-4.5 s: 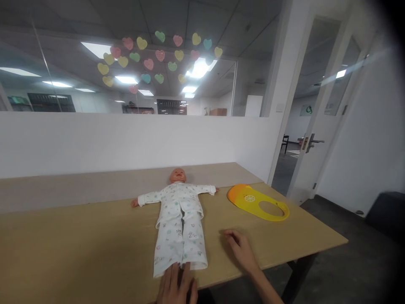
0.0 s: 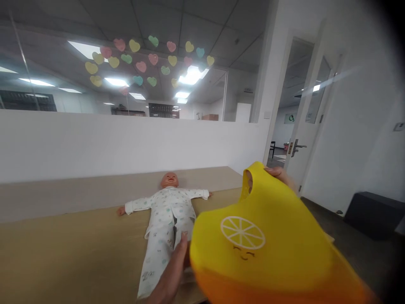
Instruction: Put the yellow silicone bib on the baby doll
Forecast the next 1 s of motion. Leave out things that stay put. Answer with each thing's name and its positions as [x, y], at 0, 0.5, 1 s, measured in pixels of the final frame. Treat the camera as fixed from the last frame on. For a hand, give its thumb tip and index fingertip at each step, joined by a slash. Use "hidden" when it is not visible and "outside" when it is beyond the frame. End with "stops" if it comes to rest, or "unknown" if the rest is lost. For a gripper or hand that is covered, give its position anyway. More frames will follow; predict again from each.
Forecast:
yellow silicone bib: [259, 241] [195, 238] [177, 199]
left hand: [184, 232]/[201, 236] [151, 228]/[158, 226] [154, 183]/[156, 183]
right hand: [263, 172]/[261, 177] [231, 187]/[210, 176] [194, 165]/[186, 155]

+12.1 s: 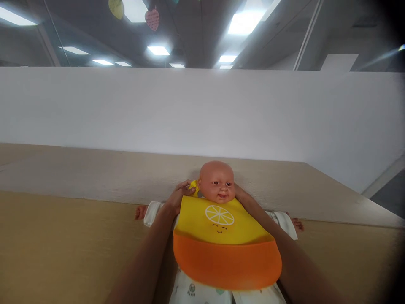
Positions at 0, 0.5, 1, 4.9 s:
baby doll in white pajamas: [225, 292] [227, 293] [225, 290] outside
left hand: [197, 191]/[196, 186] [199, 186]/[202, 187] [201, 183]/[204, 177] [163, 268]/[167, 251]

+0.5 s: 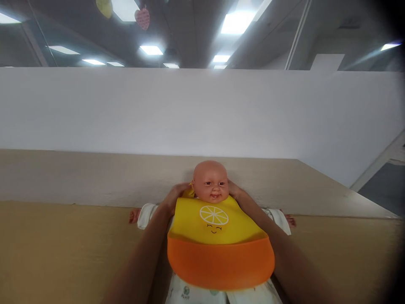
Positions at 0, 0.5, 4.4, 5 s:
baby doll in white pajamas: [221, 294] [221, 290] outside outside
left hand: [194, 187]/[197, 188] [196, 183]/[199, 177] [158, 272]/[162, 255] outside

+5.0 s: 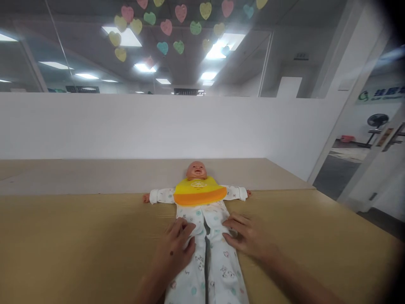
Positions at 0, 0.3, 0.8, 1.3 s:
left hand: [189, 238]/[196, 228] [186, 232]/[192, 222] [180, 231]/[191, 225] [184, 233]/[191, 229]

